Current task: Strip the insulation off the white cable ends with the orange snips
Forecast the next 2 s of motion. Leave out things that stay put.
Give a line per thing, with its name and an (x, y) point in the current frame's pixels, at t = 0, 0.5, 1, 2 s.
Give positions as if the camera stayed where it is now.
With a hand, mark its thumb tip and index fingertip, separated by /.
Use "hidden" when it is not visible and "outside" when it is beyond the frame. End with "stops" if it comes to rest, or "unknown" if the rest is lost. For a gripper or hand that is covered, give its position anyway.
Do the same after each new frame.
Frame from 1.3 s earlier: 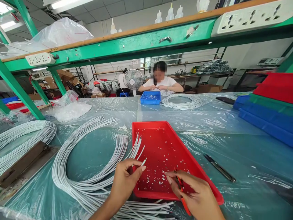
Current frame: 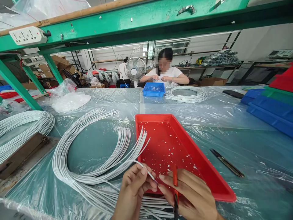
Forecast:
white cable: (136, 162) (135, 160) (139, 170) (139, 164)
left hand: (149, 168)/(152, 175) (145, 167)/(149, 174) (154, 173)/(154, 182) (151, 168)/(153, 171)
right hand: (163, 185)/(157, 180) (156, 189)/(156, 187) (158, 187)/(155, 179) (158, 183)/(160, 184)

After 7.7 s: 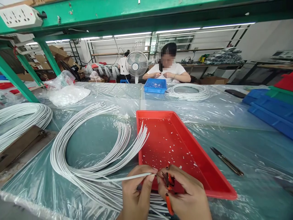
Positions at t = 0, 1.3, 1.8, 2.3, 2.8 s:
orange-handled snips: (169, 185) hidden hidden hidden (179, 190)
white cable: (133, 177) (132, 154) (131, 156) (132, 154) (133, 153)
left hand: (151, 175)/(160, 173) (144, 157)/(148, 164) (143, 158)/(148, 164) (143, 157)/(149, 165) (143, 158)/(150, 166)

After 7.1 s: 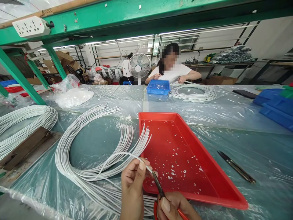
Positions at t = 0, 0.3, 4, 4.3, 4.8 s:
left hand: (144, 161)/(150, 168) (146, 163)/(152, 168) (146, 172)/(150, 180) (146, 172)/(150, 180) (146, 169)/(150, 176)

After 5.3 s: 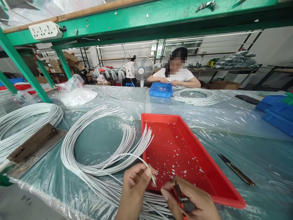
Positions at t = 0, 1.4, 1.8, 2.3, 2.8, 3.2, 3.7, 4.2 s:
orange-handled snips: (180, 200) (182, 187) (182, 167) (189, 169) (193, 164) (195, 166) (191, 173) (193, 183)
white cable: (138, 158) (138, 164) (140, 160) hidden hidden hidden hidden hidden
white cable: hidden hidden hidden hidden hidden (143, 140) (157, 172) (151, 169)
right hand: (165, 187)/(165, 196) (176, 178)/(175, 186) (179, 168)/(181, 171) (187, 167)/(184, 167) (187, 160)/(192, 167) (184, 160)/(199, 173) (177, 166)/(173, 164) (188, 173)/(176, 171)

